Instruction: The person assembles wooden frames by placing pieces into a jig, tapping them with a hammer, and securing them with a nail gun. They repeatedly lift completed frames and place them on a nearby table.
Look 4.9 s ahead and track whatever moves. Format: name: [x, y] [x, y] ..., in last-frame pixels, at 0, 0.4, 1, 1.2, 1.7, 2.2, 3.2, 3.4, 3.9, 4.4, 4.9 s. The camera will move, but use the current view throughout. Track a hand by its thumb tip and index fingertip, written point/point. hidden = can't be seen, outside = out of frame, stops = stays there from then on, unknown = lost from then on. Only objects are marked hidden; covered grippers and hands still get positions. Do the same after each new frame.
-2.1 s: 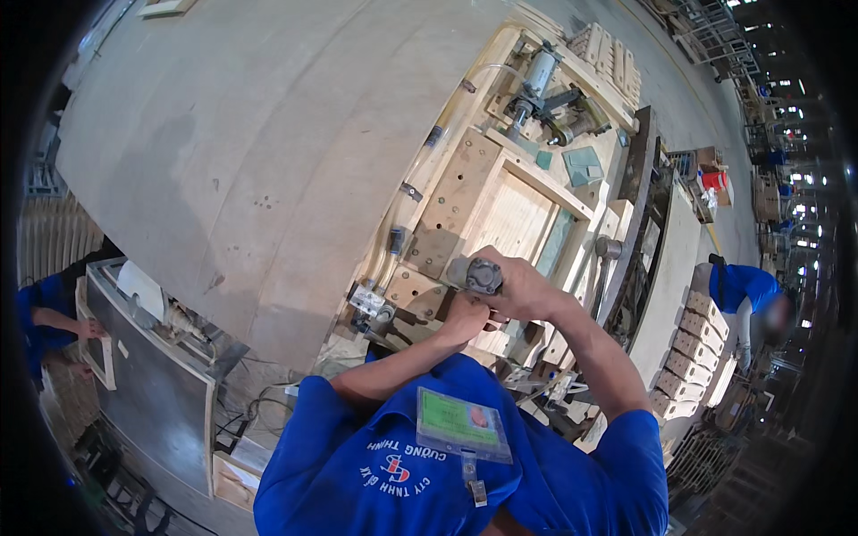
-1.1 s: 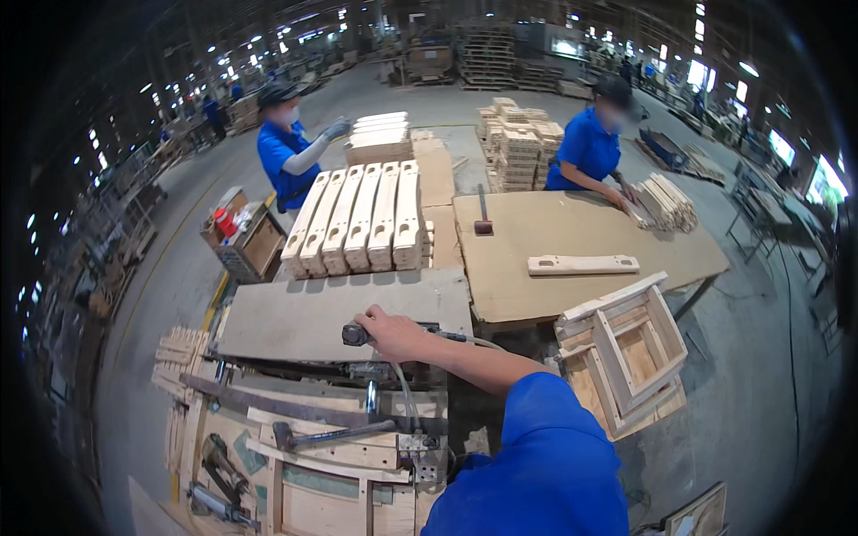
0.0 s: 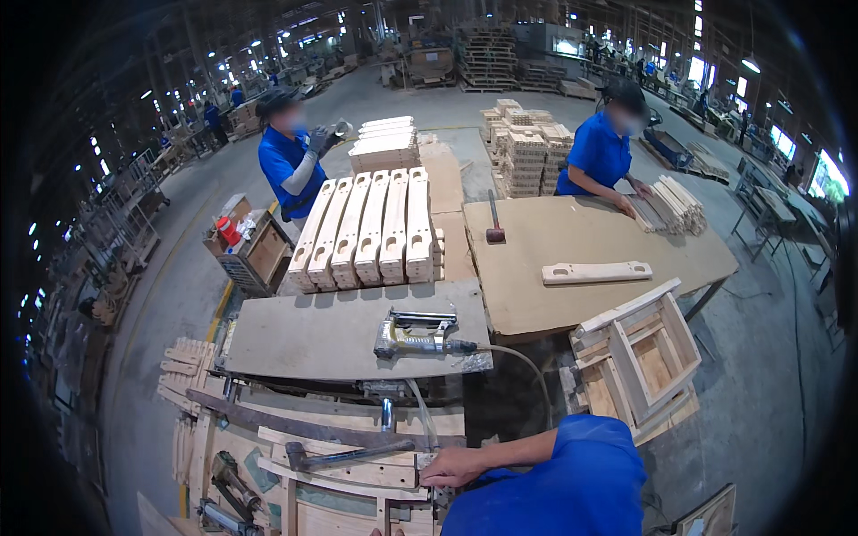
wooden frame: [342, 507] [342, 507] [346, 516] [341, 512] [300, 524] outside outside outside hidden hidden hidden
left hand: [401, 529]/[374, 529] [400, 530]/[373, 530] [396, 523]/[386, 526] [397, 522]/[385, 523] [325, 527]/[303, 524] unknown
right hand: [424, 485]/[428, 484] [440, 493]/[441, 490] [443, 464]/[439, 464] [436, 452]/[430, 450] [386, 448]/[380, 449] [379, 491]/[380, 491] outside outside outside outside [438, 525]/[431, 519]

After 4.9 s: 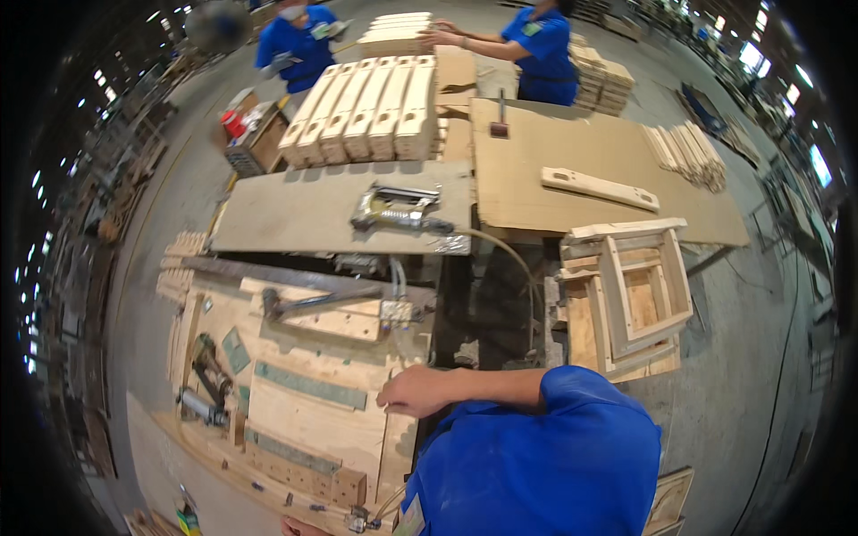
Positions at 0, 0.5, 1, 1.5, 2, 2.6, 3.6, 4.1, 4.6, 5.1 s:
wooden frame: [638, 279] [648, 268] [663, 247] [575, 223] [223, 481] [273, 407] [285, 409] [276, 416] [281, 415] [283, 415]
left hand: [287, 520]/[284, 522] [303, 402]/[296, 399] [343, 343]/[339, 335] [467, 345]/[412, 303] [252, 443]/[266, 446] [324, 418]/[301, 419] [350, 430]/[337, 431] [333, 467]/[323, 468] [325, 409]/[324, 410] [328, 408]/[327, 410]
right hand: [389, 413]/[384, 407] [608, 264]/[620, 264] [650, 248]/[652, 250] [679, 150]/[653, 120] [332, 320]/[318, 263] [317, 341]/[304, 319] [359, 411]/[342, 404] [357, 421]/[333, 412] [399, 307]/[387, 284] [385, 320]/[370, 301]

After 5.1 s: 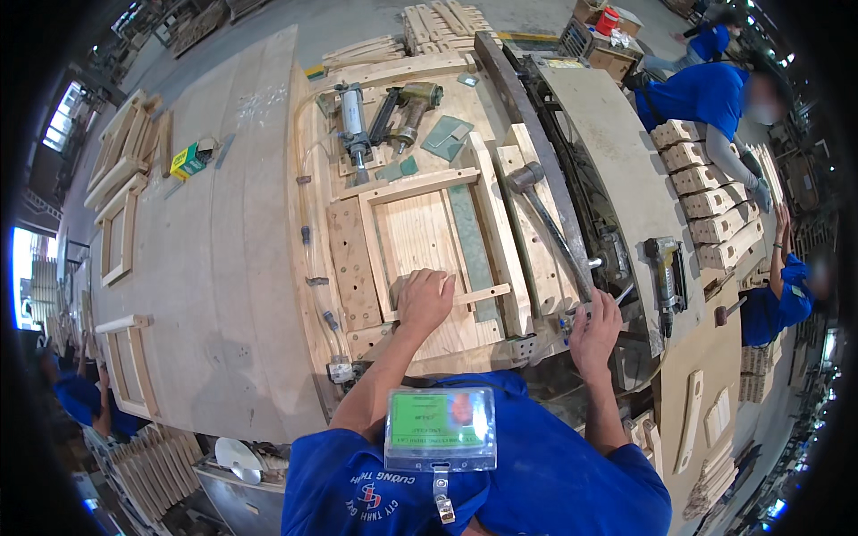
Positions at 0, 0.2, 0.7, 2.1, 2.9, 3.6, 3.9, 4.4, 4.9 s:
metal hammer: [543, 210] [543, 210] [528, 211] [604, 322] [445, 143] [526, 151] [533, 184] stops
left hand: [452, 280]/[444, 276] [452, 279]/[444, 276] [449, 280]/[442, 279] [453, 281]/[446, 280] [447, 282]/[435, 285] [453, 278]/[443, 278] [450, 279]/[441, 279] [466, 293]/[459, 296] [483, 301]/[477, 290]
right hand: [581, 309]/[595, 289] [573, 313]/[585, 293] [545, 258]/[554, 238] [553, 337]/[547, 333] [462, 171]/[467, 191] [530, 176]/[539, 185] [535, 214]/[546, 207] [656, 283]/[675, 260] [678, 272]/[689, 259]

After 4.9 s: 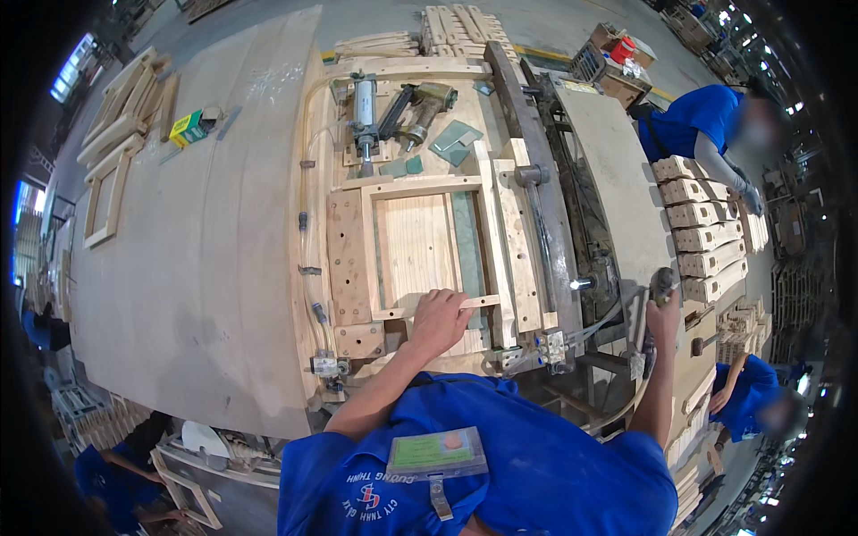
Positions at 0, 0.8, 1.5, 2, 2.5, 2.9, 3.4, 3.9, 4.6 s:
pneumatic nail gun: [661, 295] [526, 309] [533, 287] [505, 182] [496, 175] [387, 177] [389, 177] [391, 180] [416, 293]
left hand: [469, 308]/[464, 297] [514, 334]/[502, 348] [515, 316]/[504, 327] [496, 220]/[489, 226] [489, 212]/[483, 213] [417, 198]/[418, 202] [416, 198]/[418, 201] [413, 201]/[420, 201] [435, 298]/[448, 300]
right hand: [656, 296]/[668, 285] [517, 328]/[523, 320] [516, 298]/[519, 295] [489, 189]/[497, 188] [480, 185]/[488, 191] [396, 192]/[397, 180] [395, 191]/[393, 180] [398, 194]/[397, 184] [413, 309]/[397, 294]

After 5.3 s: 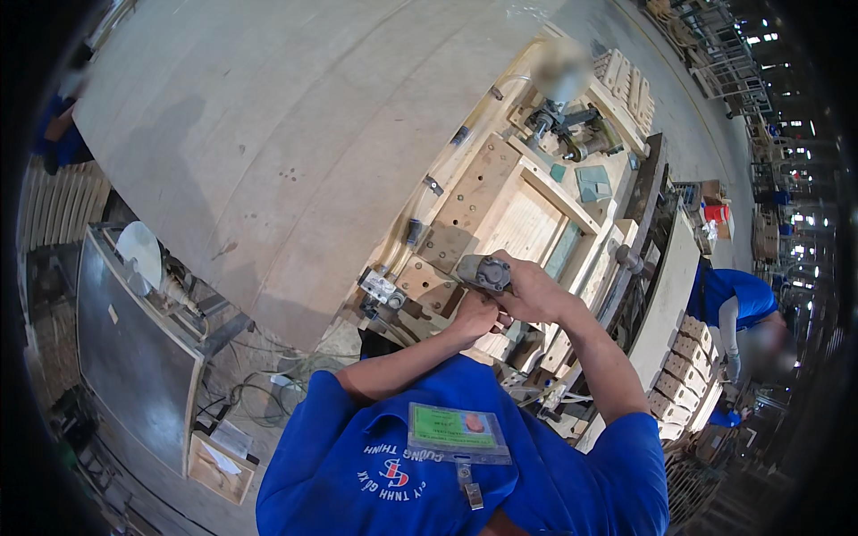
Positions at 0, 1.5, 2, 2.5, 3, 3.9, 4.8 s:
pneumatic nail gun: [485, 275] [624, 404] stops
wooden frame: [526, 248] [534, 248] [531, 251] [531, 250] [593, 276] [258, 150] [214, 161]
left hand: [508, 293]/[511, 299] [488, 312]/[500, 288] [490, 303]/[494, 287] [491, 302]/[488, 282] [579, 299]/[585, 268] [186, 205]/[206, 224] [341, 188]/[314, 159]
right hand: [493, 293]/[487, 268] [598, 385]/[609, 383] [540, 396]/[533, 391] [544, 404]/[541, 401] [607, 388]/[599, 384] [565, 341]/[560, 335] [519, 335]/[519, 328]

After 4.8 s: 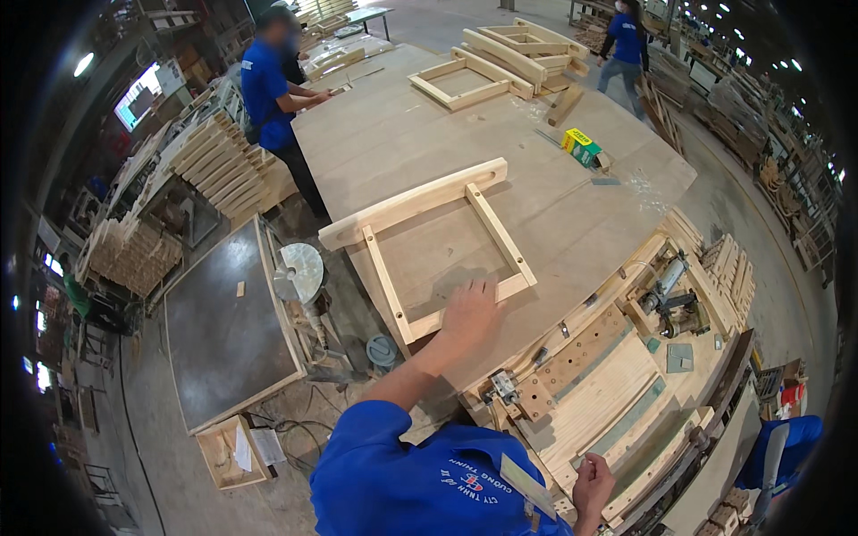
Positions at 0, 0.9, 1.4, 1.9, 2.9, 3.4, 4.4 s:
wooden frame: [432, 248] [404, 186] [387, 116] hidden hidden hidden hidden
wooden frame: outside outside outside outside outside hidden [651, 435]
left hand: [508, 308]/[497, 282] [429, 230]/[424, 216] [445, 188]/[437, 182] [573, 254]/[575, 233] [643, 514]/[651, 512] outside [590, 476]/[618, 457]
right hand: [584, 463]/[586, 459] [571, 461]/[576, 456] [550, 468]/[557, 462] [550, 510]/[553, 508] outside unknown

